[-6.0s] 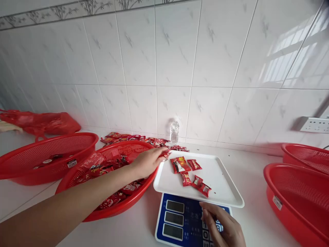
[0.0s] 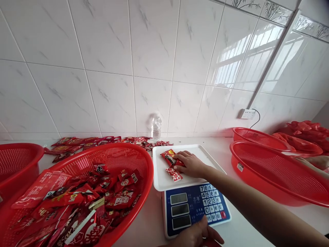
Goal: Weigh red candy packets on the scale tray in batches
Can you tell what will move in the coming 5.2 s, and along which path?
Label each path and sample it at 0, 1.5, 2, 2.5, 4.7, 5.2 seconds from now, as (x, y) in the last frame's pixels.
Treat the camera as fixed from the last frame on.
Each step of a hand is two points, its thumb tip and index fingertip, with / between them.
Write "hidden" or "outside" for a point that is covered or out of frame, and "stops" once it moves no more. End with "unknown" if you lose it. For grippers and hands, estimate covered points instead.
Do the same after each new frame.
large red and yellow candy packet: (168, 156) (168, 156) (168, 156) (168, 156) (238, 142) hidden
small red candy packet: hidden (184, 166) (190, 159) (258, 155) hidden hidden
right hand: (174, 168)/(173, 159) (182, 169)/(180, 160) (186, 160)/(188, 158) (250, 154)/(256, 157) (242, 149)/(236, 143) (249, 156)/(246, 151)

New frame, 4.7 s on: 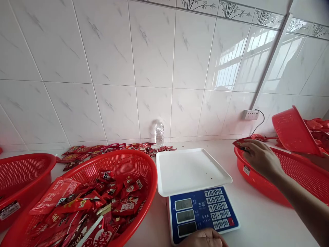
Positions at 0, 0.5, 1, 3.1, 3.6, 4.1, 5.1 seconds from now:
square red packet with white logo: hidden hidden outside (168, 164) stops
right hand: (246, 152)/(240, 146) (255, 158)/(252, 153) outside (183, 237)/(177, 240) unknown

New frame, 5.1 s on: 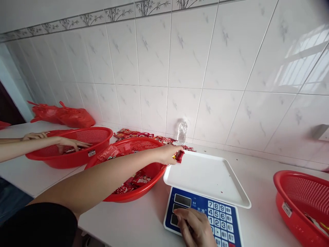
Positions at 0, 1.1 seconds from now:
small red and yellow candy packet: (178, 156) (184, 162)
left hand: (175, 163)/(183, 154) (177, 166)/(184, 166)

